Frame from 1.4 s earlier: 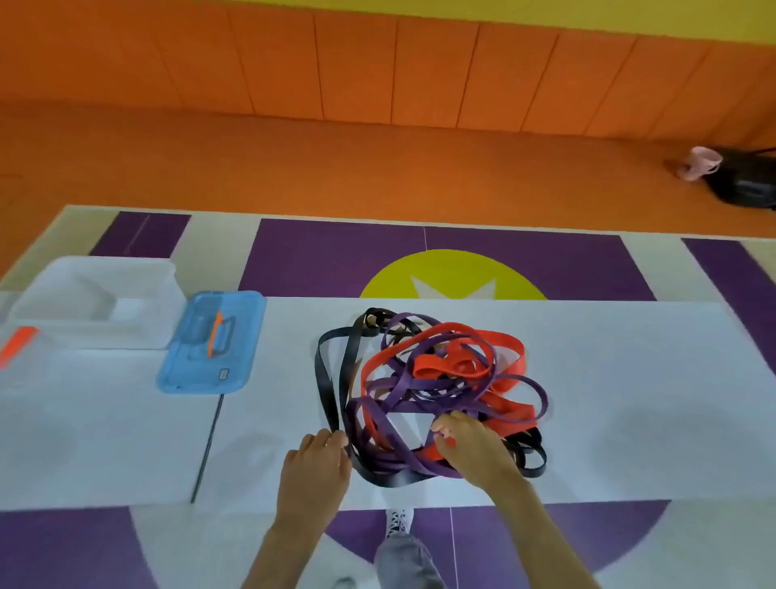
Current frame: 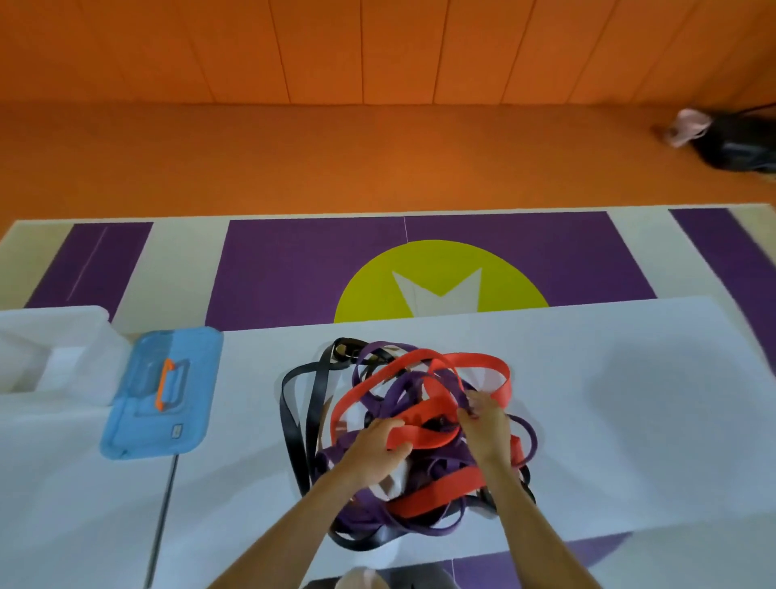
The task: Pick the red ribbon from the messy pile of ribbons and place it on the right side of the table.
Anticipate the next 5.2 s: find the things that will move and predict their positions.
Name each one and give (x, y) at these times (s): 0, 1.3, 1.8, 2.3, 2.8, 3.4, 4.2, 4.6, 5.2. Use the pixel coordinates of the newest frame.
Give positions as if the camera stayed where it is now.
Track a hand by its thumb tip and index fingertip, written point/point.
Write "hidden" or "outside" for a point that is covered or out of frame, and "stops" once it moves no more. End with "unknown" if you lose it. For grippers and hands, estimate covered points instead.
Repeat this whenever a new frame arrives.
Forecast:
red ribbon: (436, 419) (424, 413) (427, 407) (425, 416) (440, 376) (466, 360) (439, 415) (427, 403) (385, 381)
purple ribbon: (424, 449) (400, 460) (392, 458) (402, 454) (410, 451) stops
left hand: (410, 441)/(402, 421) (344, 455)/(330, 447) (316, 471)/(301, 451) (328, 457)/(322, 453) (415, 408)/(387, 404) (423, 338)/(398, 349) (360, 368)/(383, 381) (450, 381)/(430, 361) (409, 382)/(408, 368)
right hand: (463, 414)/(457, 404) (406, 409)/(394, 384) (401, 424)/(389, 412) (475, 411)/(458, 387) (471, 344)/(464, 326) (491, 325)/(484, 327) (491, 405)/(488, 390) (448, 374)/(437, 346) (475, 438)/(485, 448)

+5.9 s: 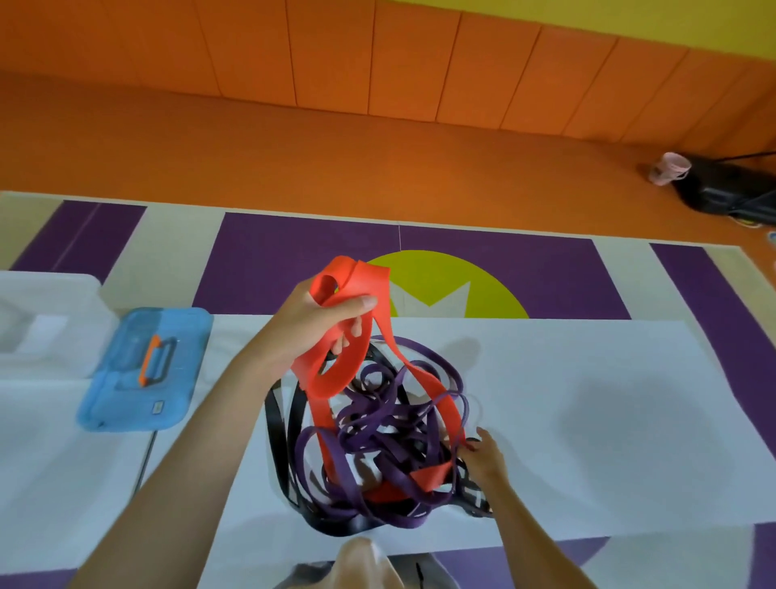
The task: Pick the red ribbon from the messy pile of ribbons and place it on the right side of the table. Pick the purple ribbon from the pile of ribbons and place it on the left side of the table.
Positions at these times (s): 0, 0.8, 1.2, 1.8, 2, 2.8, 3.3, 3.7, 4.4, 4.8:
red ribbon: (352, 334) (351, 343) (336, 353) (253, 298) (310, 306) (376, 328) (431, 344) (584, 345) (553, 408) (556, 411)
purple ribbon: (386, 437) (386, 437) (386, 437) (386, 437) (386, 437) (386, 437) (386, 437) (386, 437) (386, 437) (395, 412)
left hand: (373, 300)/(363, 310) (357, 288)/(347, 288) (337, 289)/(330, 284) (239, 246)/(238, 244) (297, 304)/(289, 279) (416, 340)/(405, 291) (434, 324)/(426, 298) (521, 373)/(518, 349) (501, 411)/(493, 387) (432, 416)/(430, 399)
right hand: (458, 452)/(475, 437) (503, 418)/(509, 411) (459, 414)/(478, 375) (461, 279)/(480, 268) (405, 303)/(418, 293) (352, 427)/(389, 301) (467, 360)/(475, 297) (631, 319)/(677, 274) (545, 431)/(548, 389) unknown

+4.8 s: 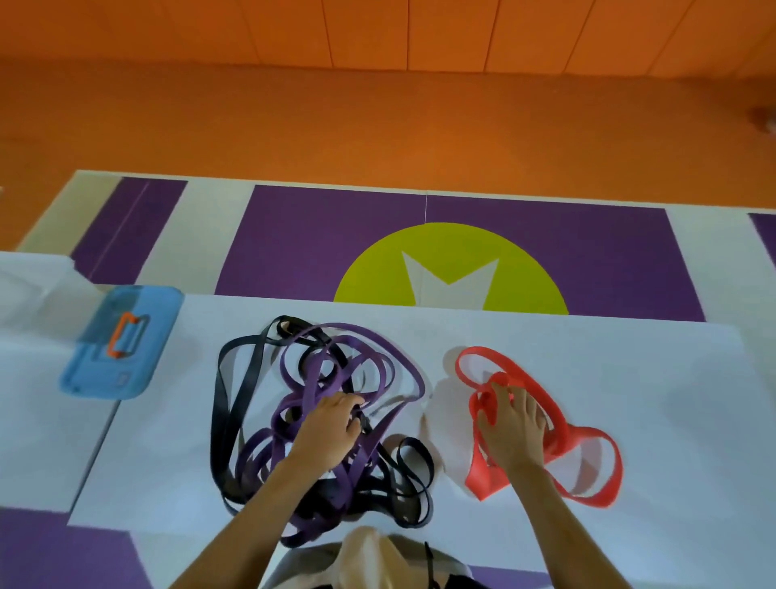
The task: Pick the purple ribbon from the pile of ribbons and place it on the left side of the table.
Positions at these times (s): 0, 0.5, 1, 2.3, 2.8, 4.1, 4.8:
purple ribbon: (327, 407) (331, 414) (288, 428) (284, 405) (224, 411) (223, 375) (180, 354)
left hand: (356, 418)/(362, 398) (293, 469)/(278, 407) (203, 421)/(210, 403) (211, 379)/(223, 386) (168, 354)/(189, 358) (242, 417)/(263, 375) (131, 298)/(139, 320)

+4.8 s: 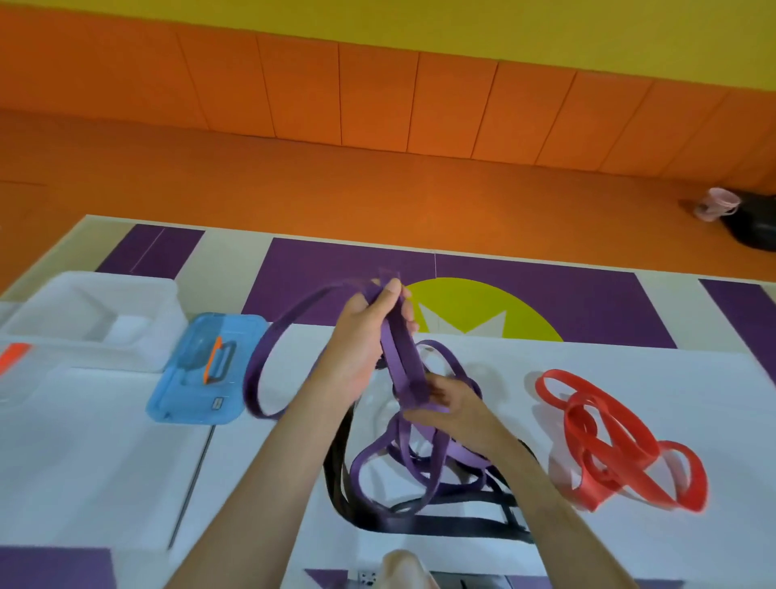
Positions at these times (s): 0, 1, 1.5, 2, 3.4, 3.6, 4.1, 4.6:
purple ribbon: (388, 346) (395, 387) (359, 354) (339, 357) (331, 413) (322, 413) (310, 423) (313, 429)
left hand: (397, 285)/(409, 302) (395, 360)/(406, 374) (361, 312)/(377, 326) (319, 297)/(334, 306) (313, 375)/(321, 383) (303, 381)/(311, 390) (281, 397)/(283, 424) (286, 410)/(284, 448)
right hand: (405, 410)/(404, 393) (416, 346)/(406, 340) (426, 432)/(425, 400) (465, 409)/(467, 389) (400, 435)/(392, 437) (424, 468)/(423, 464) (390, 411)/(384, 416) (394, 416)/(379, 415)

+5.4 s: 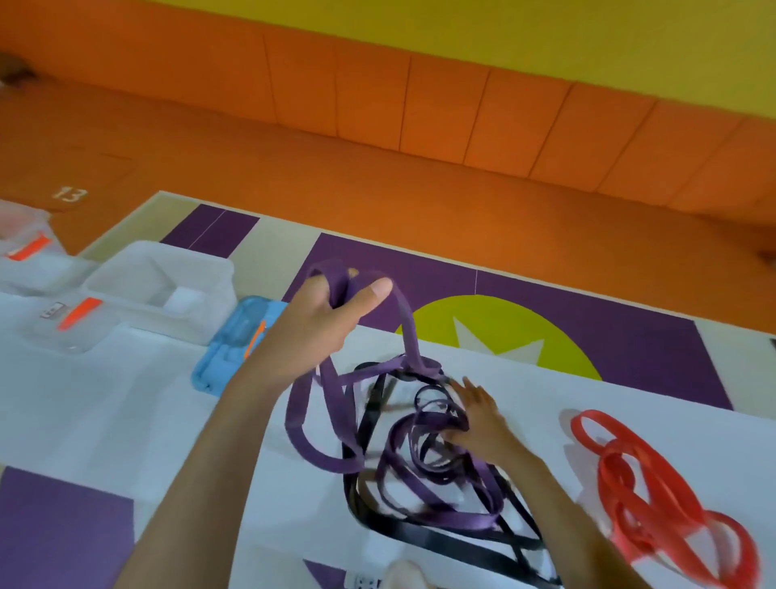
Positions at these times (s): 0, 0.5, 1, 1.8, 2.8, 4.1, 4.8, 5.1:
purple ribbon: (339, 364) (346, 335) (476, 305) (488, 361) (320, 423) (308, 474) stops
purple ribbon: (436, 474) (436, 474) (436, 474) (436, 474) (436, 474) (451, 431) (382, 360) (308, 372)
left hand: (381, 278)/(340, 309) (366, 235)/(317, 278) (436, 272)/(404, 293) (463, 421)/(455, 342) (325, 408)/(317, 390) (398, 430)/(398, 424) (346, 350)/(352, 342) (268, 331)/(277, 318)
right hand: (437, 437)/(449, 377) (445, 352)/(441, 360) (568, 338)/(573, 327) (444, 349)/(453, 332) (474, 499)/(473, 452) (492, 473)/(500, 456) (449, 494)/(442, 479) (446, 494)/(441, 482)

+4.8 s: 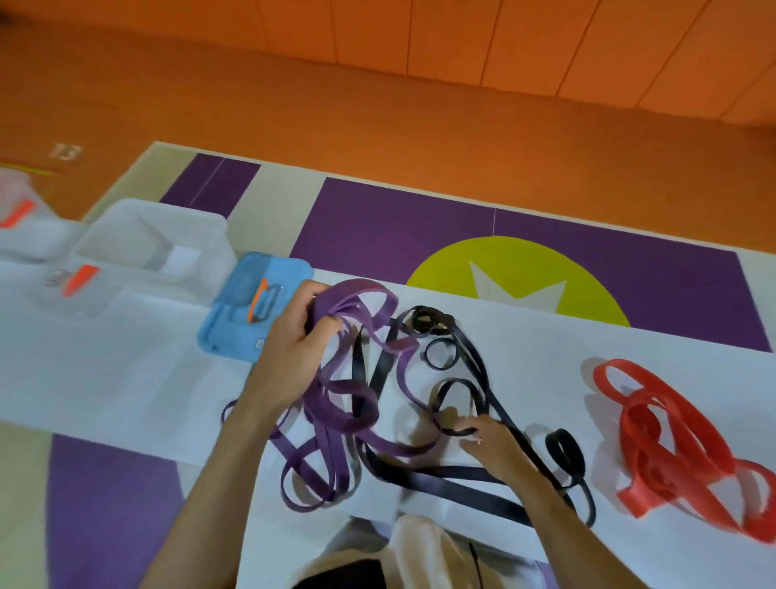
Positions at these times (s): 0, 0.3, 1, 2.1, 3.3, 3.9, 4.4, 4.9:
purple ribbon: (309, 455) (309, 455) (309, 455) (329, 399) outside outside outside outside
purple ribbon: (352, 352) (271, 362) (299, 388) (365, 348) hidden hidden hidden hidden
left hand: (338, 316)/(343, 308) (240, 303)/(249, 287) (312, 359)/(313, 348) (337, 422)/(317, 412) outside outside outside outside
right hand: (462, 447)/(454, 433) (459, 447)/(453, 435) (456, 460)/(451, 449) (422, 425)/(411, 418) outside outside outside outside

